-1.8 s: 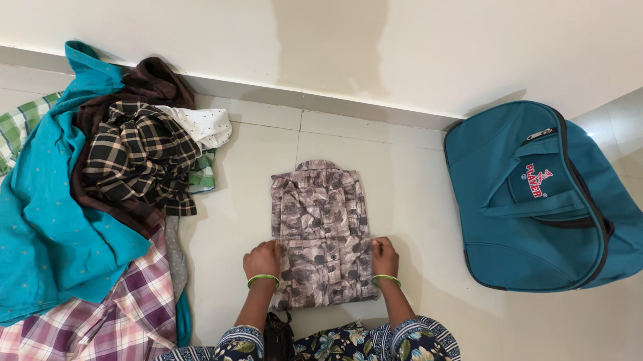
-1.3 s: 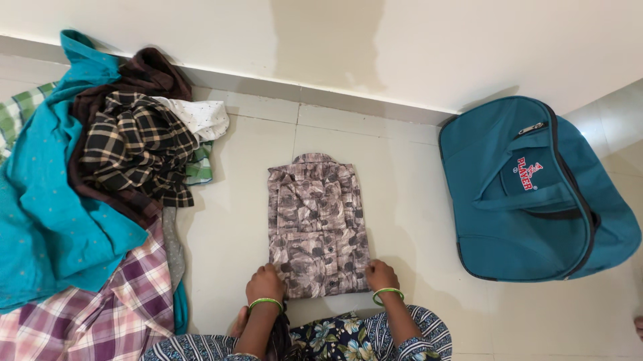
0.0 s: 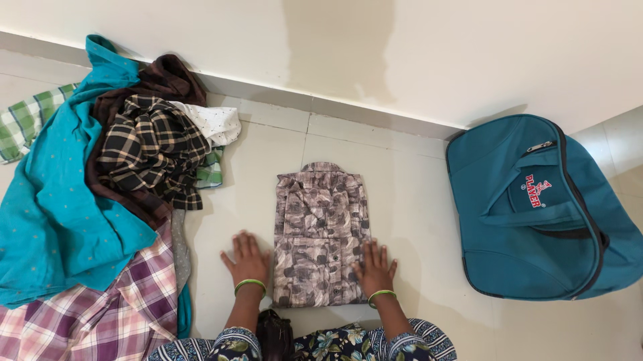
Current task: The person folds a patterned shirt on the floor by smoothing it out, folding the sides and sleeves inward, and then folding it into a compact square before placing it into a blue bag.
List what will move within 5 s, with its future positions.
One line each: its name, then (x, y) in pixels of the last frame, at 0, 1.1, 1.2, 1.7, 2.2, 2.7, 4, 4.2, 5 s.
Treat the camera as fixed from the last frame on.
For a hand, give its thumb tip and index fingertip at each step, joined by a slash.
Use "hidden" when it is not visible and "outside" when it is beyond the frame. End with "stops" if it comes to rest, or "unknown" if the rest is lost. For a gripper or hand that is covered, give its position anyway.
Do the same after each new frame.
grey-mauve patterned shirt: (320, 237) (320, 237) (320, 237) (320, 237) (320, 237) (320, 237) (323, 255) (322, 249) (319, 244)
left hand: (270, 249)/(254, 232) (282, 239)/(281, 233) (316, 250)/(316, 242) (276, 256)/(263, 231) (322, 311)/(323, 272) (277, 289)/(272, 254) (288, 243)/(286, 233) (285, 241)/(272, 237) (273, 246)/(268, 240)
right hand: (353, 263)/(366, 240) (316, 274)/(316, 250) (317, 269)/(316, 245) (349, 265)/(361, 239) (329, 299)/(333, 264) (381, 287)/(376, 256) (376, 257)/(374, 248) (361, 260)/(361, 254) (363, 261)/(369, 249)

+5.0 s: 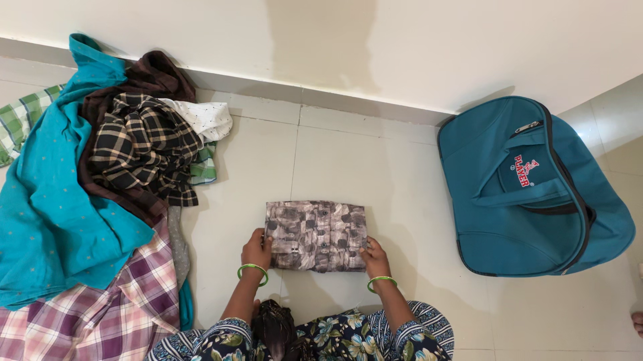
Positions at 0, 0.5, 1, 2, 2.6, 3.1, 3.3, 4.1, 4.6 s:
left hand: (270, 239)/(266, 234) (271, 243)/(264, 236) (314, 233)/(305, 210) (322, 269)/(310, 239) (276, 274)/(259, 240) (301, 240)/(301, 215) (308, 242)/(304, 218) (311, 279)/(301, 247) (261, 275)/(244, 242)
right hand: (361, 250)/(367, 238) (364, 256)/(368, 244) (330, 233)/(332, 213) (315, 269)/(327, 238) (347, 284)/(365, 247) (313, 240)/(325, 216) (317, 238)/(331, 214) (312, 269)/(329, 241) (323, 262)/(346, 239)

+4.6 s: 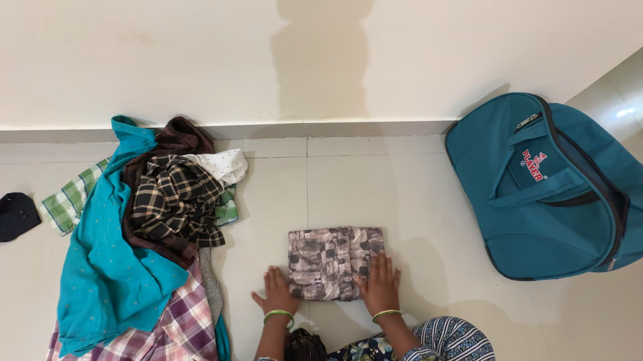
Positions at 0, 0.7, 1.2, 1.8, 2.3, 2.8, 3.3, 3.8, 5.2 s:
grey-mauve patterned shirt: (337, 263) (335, 251) (338, 255) (339, 261) (342, 274) stops
left hand: (295, 296)/(275, 265) (276, 276)/(255, 263) (294, 272)/(282, 255) (325, 305)/(326, 284) (327, 292)/(325, 286) (336, 286)/(332, 286) (336, 283)/(333, 282) (340, 281)/(337, 281) (348, 292)/(341, 281)
right hand: (352, 277)/(372, 252) (331, 279)/(329, 251) (354, 269)/(346, 269) (358, 281)/(358, 264) (359, 300)/(358, 282) (345, 283)/(350, 286) (351, 285)/(354, 284) (348, 288)/(351, 287) (354, 286)/(351, 285)

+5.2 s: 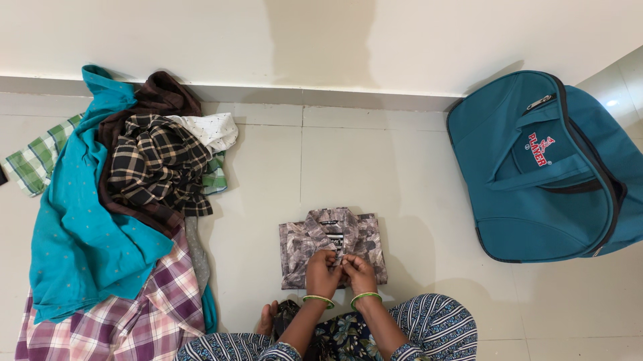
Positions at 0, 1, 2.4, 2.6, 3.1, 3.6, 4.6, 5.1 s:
left hand: (339, 266)/(332, 255) (333, 256)/(329, 254) (311, 249)/(300, 240) (299, 243)/(283, 235) (292, 231)/(286, 235) (284, 221)/(284, 225) (312, 243)/(306, 233) (287, 245)/(273, 231)
right hand: (345, 261)/(341, 259) (338, 257)/(348, 255) (333, 255)/(337, 244) (329, 250)/(336, 233) (371, 228)/(383, 222) (372, 216)/(374, 215) (347, 241)/(351, 222) (356, 239)/(374, 216)

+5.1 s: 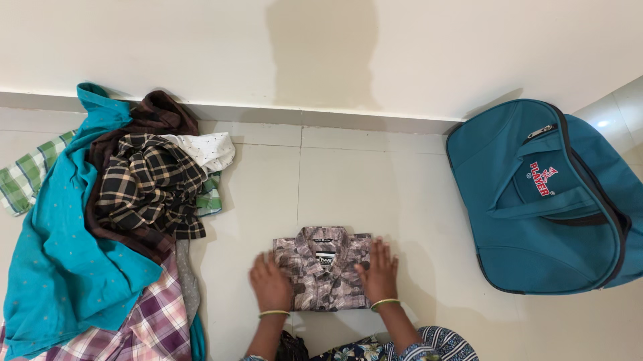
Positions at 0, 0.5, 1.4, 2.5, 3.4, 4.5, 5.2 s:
grey-mauve patterned shirt: (325, 271) (325, 271) (301, 280) (301, 273) (300, 265) (332, 252) (515, 140)
teal duffel bag: (545, 199) (545, 199) (545, 199) (511, 233) (467, 225) (472, 228) (472, 228)
left hand: (283, 269)/(269, 253) (301, 287)/(283, 265) (306, 280)/(287, 256) (288, 286)/(267, 308) (296, 276)/(285, 274) (318, 276)/(308, 247) (455, 103)/(435, 73)
right hand: (355, 263)/(373, 239) (339, 282)/(358, 252) (372, 276)/(387, 241) (488, 258)/(496, 241) (467, 275)/(478, 247) (385, 277)/(391, 253) (556, 197)/(599, 172)

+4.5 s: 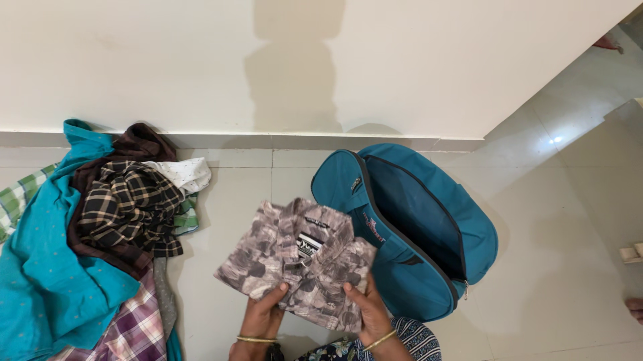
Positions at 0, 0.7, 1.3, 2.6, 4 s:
grey-mauve patterned shirt: (299, 266) (439, 157) (386, 248) (362, 238) (357, 254)
teal duffel bag: (407, 229) (407, 229) (407, 229) (393, 220) (377, 236)
left hand: (283, 287)/(276, 261) (382, 129)/(369, 106) (361, 212)/(364, 205) (384, 282)/(361, 277) (373, 332)/(369, 336)
right hand: (345, 285)/(353, 264) (474, 202)/(502, 180) (405, 264)/(408, 246) (387, 264)/(390, 254) (354, 289)/(340, 256)

